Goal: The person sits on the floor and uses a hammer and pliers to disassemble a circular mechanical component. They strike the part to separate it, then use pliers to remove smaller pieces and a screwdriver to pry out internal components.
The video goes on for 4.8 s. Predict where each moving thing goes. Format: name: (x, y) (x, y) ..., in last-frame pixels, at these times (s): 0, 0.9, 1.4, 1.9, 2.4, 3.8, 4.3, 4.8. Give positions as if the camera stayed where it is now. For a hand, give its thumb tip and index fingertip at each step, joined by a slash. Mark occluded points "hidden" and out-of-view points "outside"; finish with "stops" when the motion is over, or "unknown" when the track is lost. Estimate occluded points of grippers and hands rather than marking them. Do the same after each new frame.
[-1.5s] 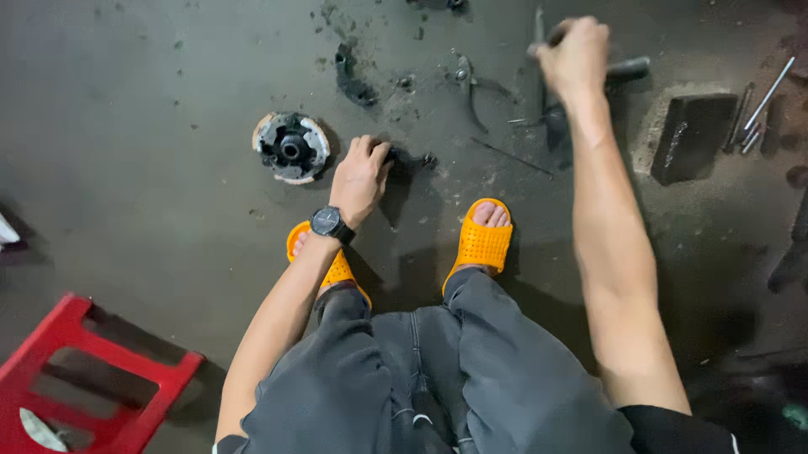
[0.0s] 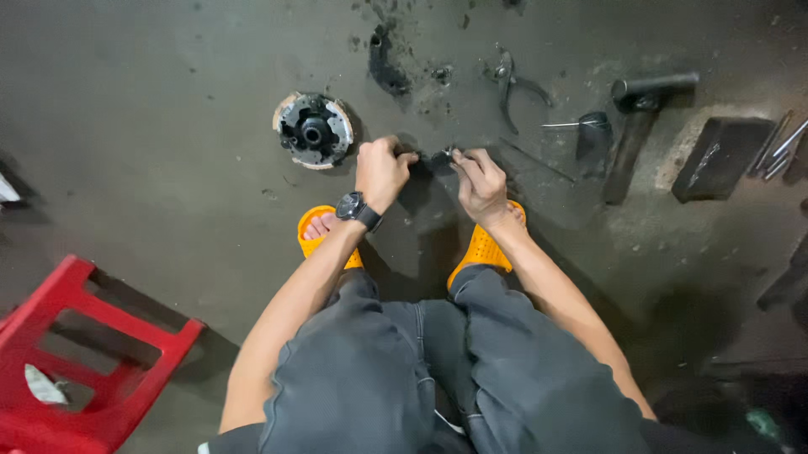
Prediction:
curved black clutch shoe: (427, 160) (431, 159) (433, 159) (433, 158) (432, 156) (441, 128) (440, 150) (413, 155)
thin metal rod: (538, 160) (538, 160) (538, 160) hidden hidden hidden (536, 154) (500, 190)
small dark-handled screwdriver: (457, 159) (462, 162) (574, 73) (517, 166) (475, 170) hidden hidden hidden
left hand: (414, 153)/(400, 157) (415, 153)/(402, 158) (415, 154)/(401, 163) (413, 152)/(401, 154) (414, 150)/(402, 155) (436, 157)/(445, 143) (436, 161)/(424, 148) (411, 165)/(405, 170)
right hand: (455, 162)/(455, 160) (467, 166)/(462, 166) (574, 79)/(575, 63) (517, 175)/(520, 165) (483, 176)/(476, 174) (496, 145)/(501, 134) (528, 168)/(536, 128) (468, 186)/(461, 182)

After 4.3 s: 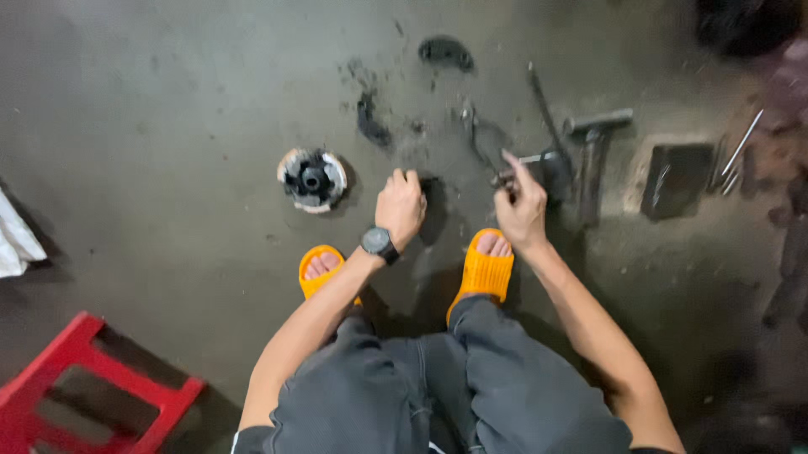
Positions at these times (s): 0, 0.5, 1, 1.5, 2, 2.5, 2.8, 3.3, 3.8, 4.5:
curved black clutch shoe: (427, 189) (400, 191) (422, 235) (313, 70) (316, 64) stops
curved black clutch shoe: (446, 52) (446, 52) (446, 52) (446, 52) (459, 52) (389, 144) (401, 174) (405, 223) (368, 168) (385, 166)
thin metal rod: (508, 180) (474, 207) (479, 230) (503, 170) (509, 218) (485, 165) (483, 184) (468, 239) (477, 178) (434, 197)
left hand: (424, 199)/(411, 188) (399, 198)/(394, 203) (425, 253)/(427, 233) (324, 86)/(312, 71) (441, 40)/(445, 34) (394, 155)/(392, 154) (411, 190)/(404, 162) (414, 239)/(415, 218) (372, 173)/(366, 170) (388, 172)/(377, 168)
right hand: (502, 193)/(503, 157) (447, 204)/(440, 202) (424, 244)/(439, 242) (449, 165)/(462, 164) (465, 205)/(469, 207) (447, 158)/(438, 160) (432, 179)/(431, 185) (419, 268)/(447, 263) (462, 182)/(461, 172) (417, 189)/(412, 190)

